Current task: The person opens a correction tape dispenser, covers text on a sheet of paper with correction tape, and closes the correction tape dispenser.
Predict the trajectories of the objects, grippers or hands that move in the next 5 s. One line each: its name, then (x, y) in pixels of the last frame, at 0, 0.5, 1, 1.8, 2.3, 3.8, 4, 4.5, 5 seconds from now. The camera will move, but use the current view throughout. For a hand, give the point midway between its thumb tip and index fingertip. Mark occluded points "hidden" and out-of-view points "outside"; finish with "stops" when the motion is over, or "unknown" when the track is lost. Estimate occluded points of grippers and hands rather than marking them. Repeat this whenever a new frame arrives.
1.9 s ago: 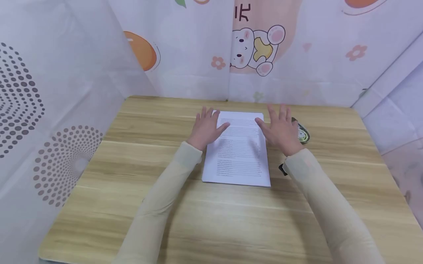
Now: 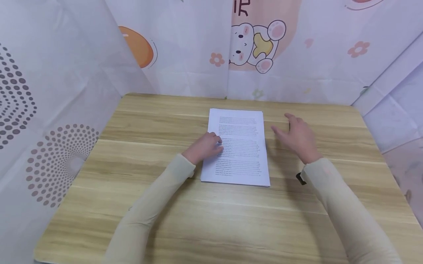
black and green correction tape dispenser: (304, 130) (304, 130) (296, 126) (296, 128) (295, 128) (292, 126) (290, 126) (286, 125) (279, 127)
small dark dispenser cap: hidden (292, 118) (292, 118) (292, 118) (292, 118) (287, 116) (282, 116) (275, 118) (265, 120)
right hand: (280, 120) (290, 119) (299, 120) (307, 125) (304, 126) (296, 123) (292, 122) (288, 123) (278, 126)

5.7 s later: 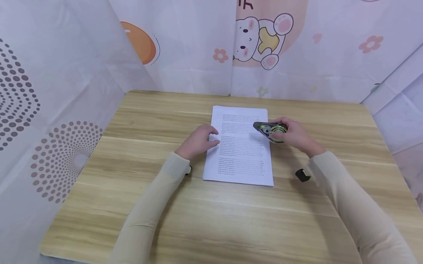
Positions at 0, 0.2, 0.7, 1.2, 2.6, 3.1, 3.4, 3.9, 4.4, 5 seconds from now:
black and green correction tape dispenser: (272, 131) (268, 133) (262, 135) (257, 136) (249, 139) (249, 139) (250, 139) (251, 137) (252, 137) (253, 134)
small dark dispenser cap: (256, 125) (254, 128) (247, 132) (241, 135) (233, 138) (233, 139) (233, 139) (233, 136) (233, 136) (234, 132)
left hand: (216, 138) (217, 139) (221, 139) (222, 137) (236, 140) (237, 142) (236, 142) (235, 139) (236, 139) (235, 135)
right hand: (271, 129) (268, 131) (261, 135) (256, 137) (248, 141) (248, 141) (249, 139) (249, 138) (250, 137) (250, 133)

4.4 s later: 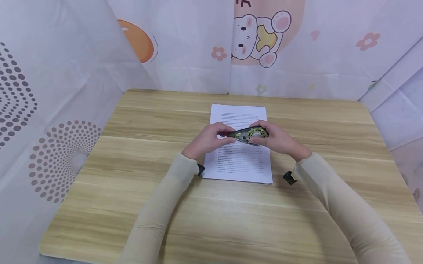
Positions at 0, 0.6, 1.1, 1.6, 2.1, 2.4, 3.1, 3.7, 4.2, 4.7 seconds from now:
black and green correction tape dispenser: (251, 135) (252, 132) (252, 134) (252, 133) (253, 133) (254, 134) (258, 133) (262, 133) (268, 133) (270, 134)
small dark dispenser cap: (231, 134) (233, 130) (232, 133) (231, 131) (232, 131) (232, 133) (230, 132) (219, 130) (209, 129) (194, 126)
left hand: (234, 137) (234, 133) (233, 136) (233, 133) (233, 134) (233, 136) (230, 133) (218, 131) (208, 129) (192, 125)
right hand: (248, 135) (249, 131) (250, 133) (250, 132) (251, 132) (251, 133) (256, 132) (261, 130) (267, 130) (269, 131)

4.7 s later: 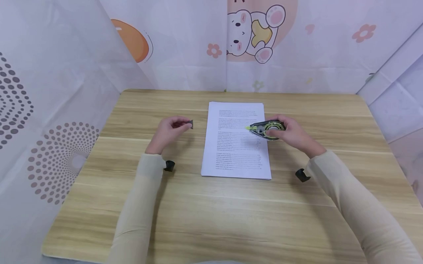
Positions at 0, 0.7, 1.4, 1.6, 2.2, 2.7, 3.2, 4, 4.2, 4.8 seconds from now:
small dark dispenser cap: (190, 124) (178, 125) (170, 127) (167, 127) (161, 131) stops
left hand: (189, 123) (177, 124) (166, 126) (163, 127) (157, 129) (156, 132) (155, 132) (154, 132) (153, 130) (153, 126)

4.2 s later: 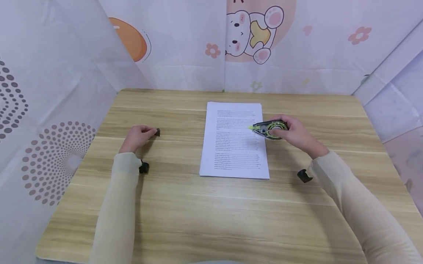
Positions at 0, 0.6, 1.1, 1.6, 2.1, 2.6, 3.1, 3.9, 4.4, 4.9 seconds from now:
black and green correction tape dispenser: (270, 130) (270, 129) (270, 130) (269, 131) (269, 132) (268, 132) (267, 133) (266, 134) stops
left hand: (151, 130) (151, 125) (158, 120) (168, 120) (180, 124) (189, 128) (199, 133) (210, 147) (212, 154) (213, 160)
right hand: (269, 127) (268, 127) (269, 127) (268, 128) (268, 129) (267, 129) (266, 130) (265, 131) stops

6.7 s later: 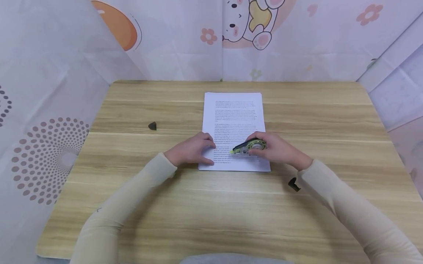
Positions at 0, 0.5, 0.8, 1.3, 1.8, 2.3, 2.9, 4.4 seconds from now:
black and green correction tape dispenser: (250, 147) (247, 149) (245, 151) (240, 153) (237, 154) (234, 154) (235, 154) (244, 155)
right hand: (247, 149) (244, 152) (242, 154) (237, 155) (235, 156) (234, 156) (236, 156) (247, 156)

